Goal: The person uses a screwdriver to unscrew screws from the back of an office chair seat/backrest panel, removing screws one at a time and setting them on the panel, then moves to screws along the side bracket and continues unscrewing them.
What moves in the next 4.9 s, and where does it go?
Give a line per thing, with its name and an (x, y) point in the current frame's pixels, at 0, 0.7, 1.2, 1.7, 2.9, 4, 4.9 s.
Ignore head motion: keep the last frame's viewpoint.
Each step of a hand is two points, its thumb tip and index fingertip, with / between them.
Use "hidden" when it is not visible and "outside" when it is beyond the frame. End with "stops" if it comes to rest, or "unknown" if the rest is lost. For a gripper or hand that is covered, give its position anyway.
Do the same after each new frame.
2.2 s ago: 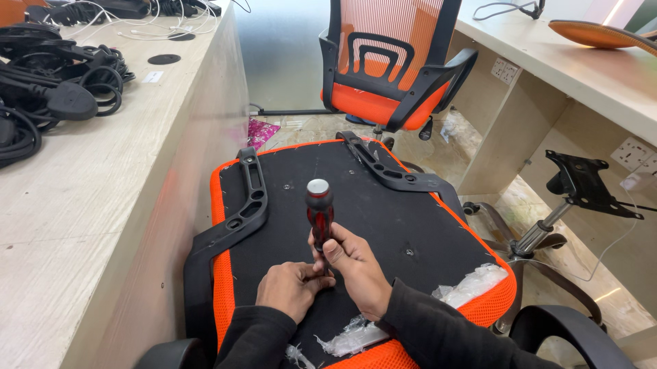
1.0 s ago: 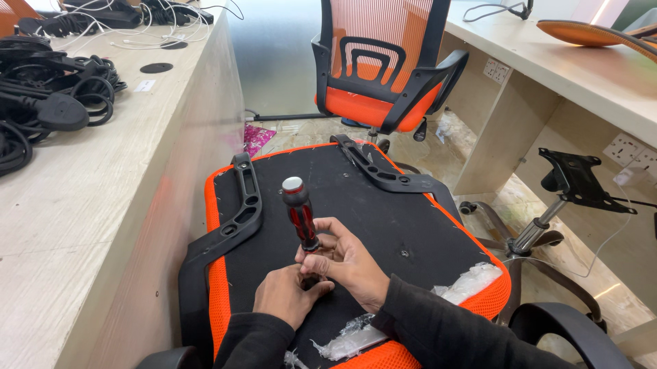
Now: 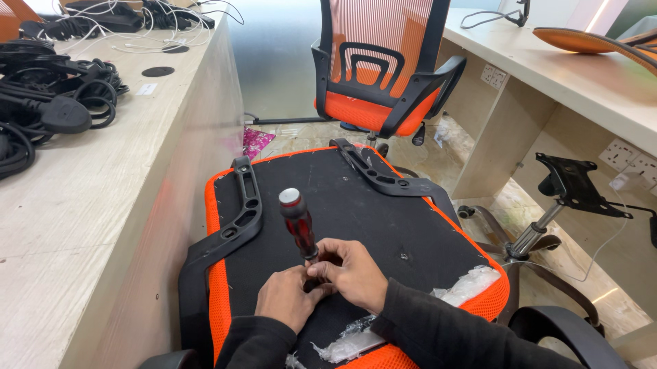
red and black screwdriver: (304, 237) (321, 225) (317, 228) (320, 228) (322, 220) stops
left hand: (328, 288)/(312, 289) (334, 286)/(324, 281) (333, 286)/(317, 284) (332, 287)/(319, 284) (325, 278)/(326, 270) stops
right hand: (312, 269)/(310, 267) (319, 261)/(315, 261) (316, 263)/(321, 257) (316, 262)/(318, 256) (321, 257)/(317, 255) (320, 256)/(318, 253) (324, 250)/(316, 254)

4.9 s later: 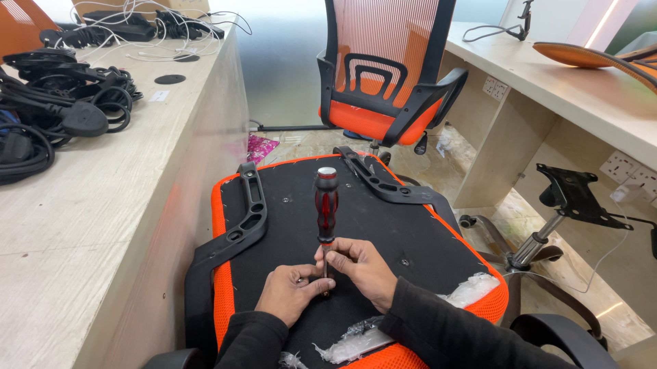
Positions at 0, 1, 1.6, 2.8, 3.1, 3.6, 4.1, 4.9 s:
red and black screwdriver: (325, 224) (330, 228) (330, 223) (325, 224) (323, 230) (348, 226) (355, 228) (334, 218)
left hand: (330, 283)/(328, 275) (333, 287)/(330, 280) (332, 285)/(330, 284) (332, 281)/(332, 273) (335, 286)/(323, 282) (337, 287)/(327, 280) (337, 290)/(325, 281) (334, 304)/(326, 290)
right hand: (328, 255)/(320, 259) (327, 259)/(325, 259) (327, 257)/(317, 257) (321, 266)/(319, 261) (324, 259)/(320, 263) (319, 261)/(324, 259) (321, 262)/(319, 254) (337, 240)/(328, 244)

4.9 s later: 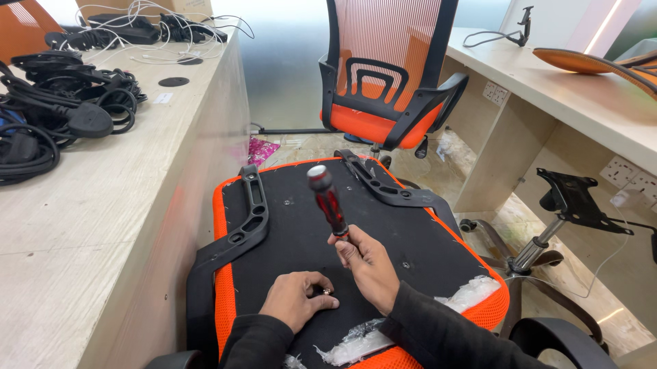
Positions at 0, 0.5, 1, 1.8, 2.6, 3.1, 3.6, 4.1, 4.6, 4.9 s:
red and black screwdriver: (337, 220) (315, 269) (319, 267) (318, 266) (318, 266) (317, 268) (316, 271) (324, 260) (317, 265) (318, 262)
brass-coloured screw: (326, 290) (326, 290) (325, 290) hidden hidden hidden (342, 271) hidden hidden hidden
silver screw: hidden hidden hidden hidden hidden hidden hidden (309, 258) (320, 271) (331, 292)
left hand: (335, 306)/(327, 292) (343, 291)/(322, 291) (314, 274)/(307, 270) (311, 269)/(305, 266) (311, 269)/(306, 266) (308, 269)/(307, 250) (292, 274)/(302, 237) (300, 267)/(301, 220) (315, 277)/(318, 246) (311, 280)/(317, 276)
right hand: (339, 242)/(330, 246) (340, 271)/(333, 263) (321, 301)/(324, 276) (326, 299)/(329, 284) (328, 294)/(324, 291) (339, 275)/(335, 270) (343, 253)/(341, 249) (307, 264)/(310, 257) (331, 267)/(324, 262) (332, 287)/(327, 282)

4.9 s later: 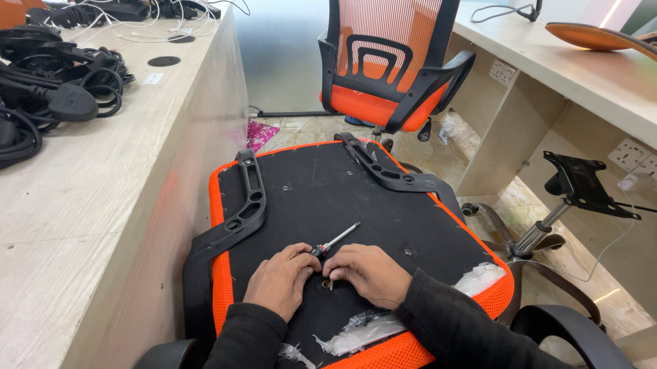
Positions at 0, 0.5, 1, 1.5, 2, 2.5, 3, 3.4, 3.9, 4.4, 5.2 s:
left hand: (310, 269)/(316, 265) (309, 268)/(316, 264) (307, 267)/(302, 257) (307, 266)/(301, 261) stops
right hand: (332, 277)/(327, 272) (325, 284)/(320, 271) (318, 290)/(331, 277) (321, 290)/(323, 282) (323, 290)/(324, 284) (322, 296)/(320, 276) (322, 291)/(332, 283) stops

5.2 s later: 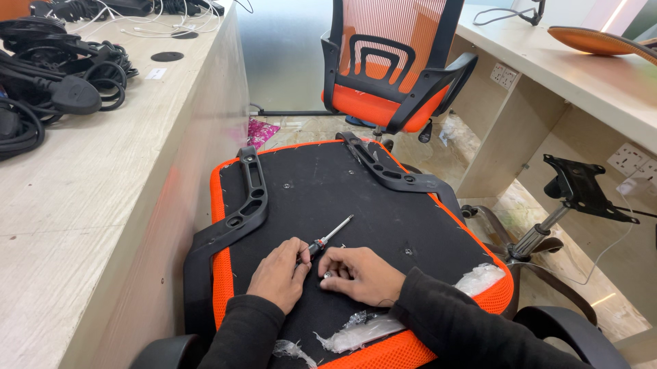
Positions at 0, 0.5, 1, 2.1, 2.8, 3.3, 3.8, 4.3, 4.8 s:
red and black screwdriver: (315, 247) (315, 246) (314, 245) (328, 210) (333, 213) (323, 218) (318, 217) (321, 219) (312, 223)
left hand: (307, 264)/(302, 262) (307, 261)/(303, 257) (305, 261)/(302, 254) (313, 294)/(313, 280) (326, 263)/(330, 257) (331, 271)/(337, 262) (333, 273)/(334, 266) (334, 275)/(334, 264) (326, 272)/(331, 271)
right hand: (321, 287)/(324, 277) (333, 261)/(338, 240) (343, 241)/(339, 213) (326, 243)/(321, 248) (332, 246)/(320, 245) (327, 249)/(320, 247) (324, 247)/(317, 247) (319, 250)/(321, 249) (322, 253)/(314, 251)

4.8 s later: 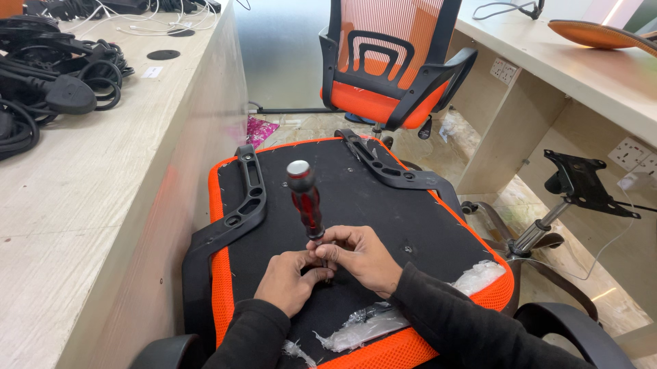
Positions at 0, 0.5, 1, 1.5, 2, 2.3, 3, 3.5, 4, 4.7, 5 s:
red and black screwdriver: (311, 220) (322, 217) (323, 213) (321, 215) (323, 216) (322, 215) (326, 219) (330, 212) (319, 216) (320, 218) (323, 220)

